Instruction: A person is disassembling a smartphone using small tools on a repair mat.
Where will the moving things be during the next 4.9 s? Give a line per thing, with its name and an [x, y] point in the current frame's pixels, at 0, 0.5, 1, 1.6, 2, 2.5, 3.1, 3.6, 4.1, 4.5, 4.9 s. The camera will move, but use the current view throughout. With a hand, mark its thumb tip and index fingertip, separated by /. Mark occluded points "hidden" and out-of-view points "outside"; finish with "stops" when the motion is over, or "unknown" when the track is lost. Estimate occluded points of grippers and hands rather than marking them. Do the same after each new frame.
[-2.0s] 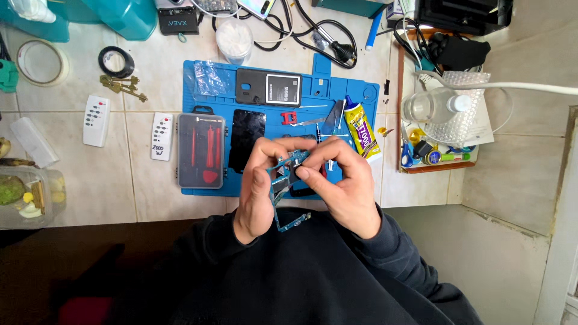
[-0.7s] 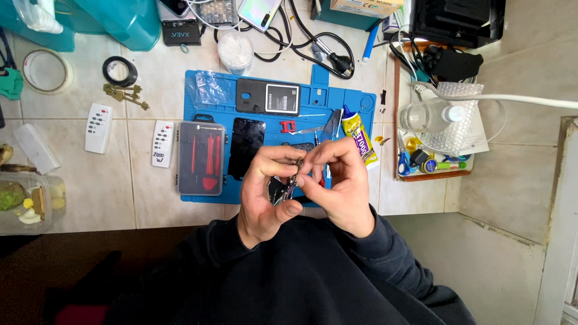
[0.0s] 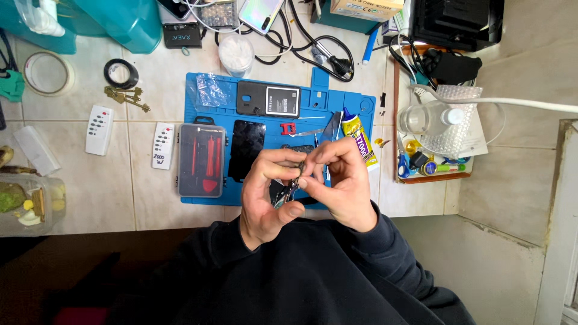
blue phone motherboard: [292, 184] [291, 170] [291, 174] [292, 182] [293, 180] [289, 180] [290, 171] [287, 172] [301, 168] [299, 166] [294, 167]
left hand: [303, 211]/[297, 173] [281, 177]/[292, 163] [278, 182]/[286, 170] [301, 208]/[295, 181] [300, 205]/[293, 179] [292, 203]/[289, 180] [276, 170]/[288, 171] [292, 168]/[290, 162] [302, 174]/[293, 169] [292, 167]/[289, 162] [281, 161]/[286, 156]
right hand: [296, 180]/[319, 159] [292, 171]/[316, 150] [294, 171]/[317, 150] [301, 172]/[318, 154] [302, 172]/[317, 151] [299, 171]/[312, 159] [296, 163]/[306, 161] [295, 168]/[298, 162] [300, 174]/[302, 167] [311, 171]/[318, 165] [312, 170]/[320, 163]

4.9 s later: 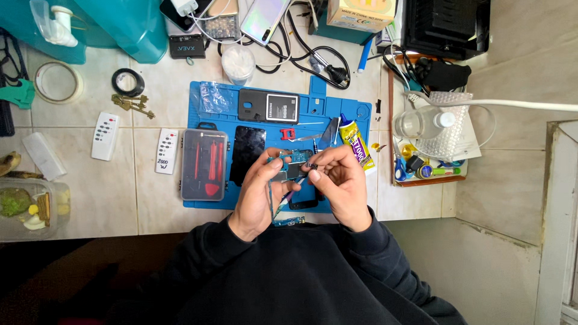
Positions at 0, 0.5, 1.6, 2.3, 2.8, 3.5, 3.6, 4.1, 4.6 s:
blue phone motherboard: [294, 167] [295, 167] [295, 168] [292, 174] [266, 170] [276, 170] [276, 170] [277, 171] [278, 175]
white cotton swab: [337, 149] [337, 149] [337, 149] [337, 149] hidden hidden hidden [320, 165] [305, 172]
left hand: [281, 161]/[286, 157] [292, 167]/[295, 159] [298, 168]/[298, 168] [295, 175]/[293, 173] [266, 164]/[268, 166] [275, 163]/[277, 163] [277, 163]/[278, 163] [280, 162]/[283, 159] [286, 164]/[289, 162]
right hand: [311, 170]/[319, 163] [307, 170]/[313, 163] [305, 171]/[309, 162] [304, 171]/[304, 168] [315, 145]/[316, 142] [321, 152]/[326, 153] [321, 152]/[326, 152] [315, 161]/[318, 161] [299, 172]/[301, 170]

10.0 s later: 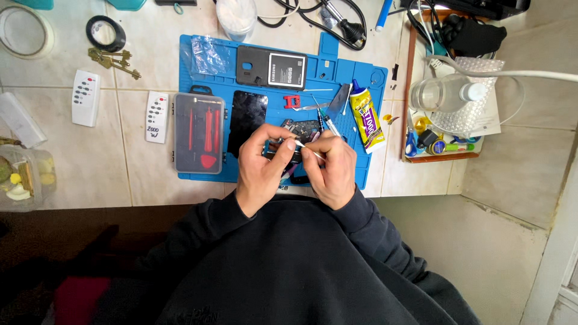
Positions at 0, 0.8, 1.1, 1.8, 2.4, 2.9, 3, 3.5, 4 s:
white cotton swab: [311, 151] [312, 152] [329, 139] [328, 143] [327, 140] [358, 111] [382, 97] [365, 73] hidden
small camera module: hidden hidden hidden [302, 139] [303, 137] [343, 104] [368, 86] [340, 65] hidden
right hand: [308, 148]/[310, 149] [308, 149]/[310, 150] [322, 138]/[321, 139] [305, 146]/[304, 136] [301, 144]/[301, 133] [341, 111]/[336, 107] [367, 93]/[366, 90] [342, 70]/[348, 62] [328, 72]/[329, 65]

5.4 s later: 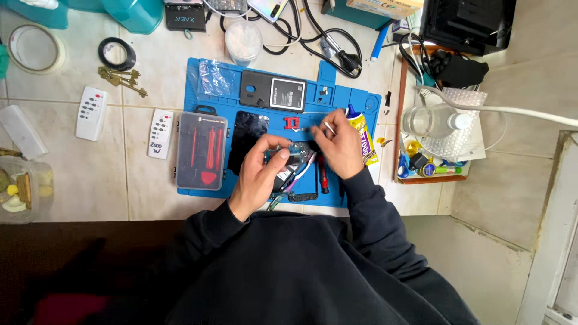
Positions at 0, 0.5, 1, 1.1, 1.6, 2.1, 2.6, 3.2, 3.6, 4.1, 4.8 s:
blue phone motherboard: [289, 156] [302, 159] [299, 168] [303, 162] [295, 171] [277, 162] [279, 163] [280, 161] [279, 160] [255, 171] [265, 178]
white cotton swab: [330, 128] [332, 163] [331, 164] [337, 160] [334, 168] [322, 173] [316, 179] [315, 180] [327, 160] [293, 198] [276, 195]
left hand: [285, 151]/[292, 147] [292, 162]/[295, 144] [274, 169]/[293, 150] [279, 166]/[292, 148] [260, 162]/[316, 143] [259, 154]/[294, 145] [279, 160]/[297, 149] [280, 157]/[296, 146] [280, 151]/[286, 131] [248, 138]/[277, 175] [249, 142]/[285, 178]
right hand: [314, 132]/[320, 127] [312, 157]/[316, 167] [317, 161]/[315, 174] [322, 157]/[320, 172] [314, 161]/[324, 178] [317, 167]/[311, 165] [305, 176]/[307, 177] [304, 176]/[305, 177] [337, 161]/[335, 155] [281, 198]/[282, 195] [274, 199]/[271, 193]

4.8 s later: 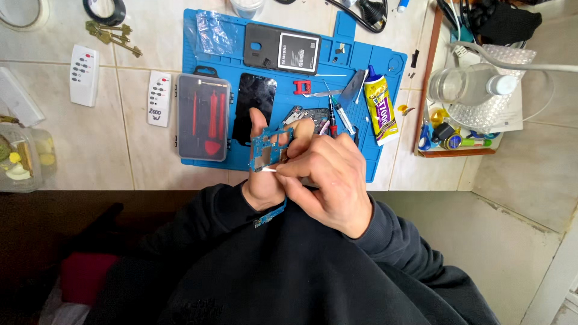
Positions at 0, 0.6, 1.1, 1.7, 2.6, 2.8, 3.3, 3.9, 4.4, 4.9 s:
blue phone motherboard: [268, 150] [261, 143] [263, 139] [265, 141] [261, 136] [238, 117] [266, 105] [310, 129] [386, 119] [369, 134]
white cotton swab: [278, 171] [317, 166] [314, 164] [310, 166] [331, 155] [353, 142] [358, 144] [362, 137] hidden hidden
opened phone chassis: [305, 121] [305, 121] [305, 121] [305, 121] [305, 121] [305, 121] [305, 121] [305, 121] [305, 138] [321, 147]
left hand: [250, 110]/[291, 150] [250, 105]/[286, 149] [241, 107]/[314, 125] [241, 114]/[320, 126] [239, 102]/[312, 109] [216, 90]/[259, 98] [254, 103]/[258, 93] [304, 135]/[305, 108] [284, 141]/[281, 119] [297, 156]/[292, 113]
right hand: [276, 174]/[273, 167] [301, 170]/[306, 166] [304, 162]/[315, 160] [297, 158]/[308, 168] [315, 150]/[324, 152] [348, 135]/[357, 144] [368, 134]/[370, 148] [321, 139]/[316, 140] [392, 127]/[390, 132] [373, 146]/[377, 145]

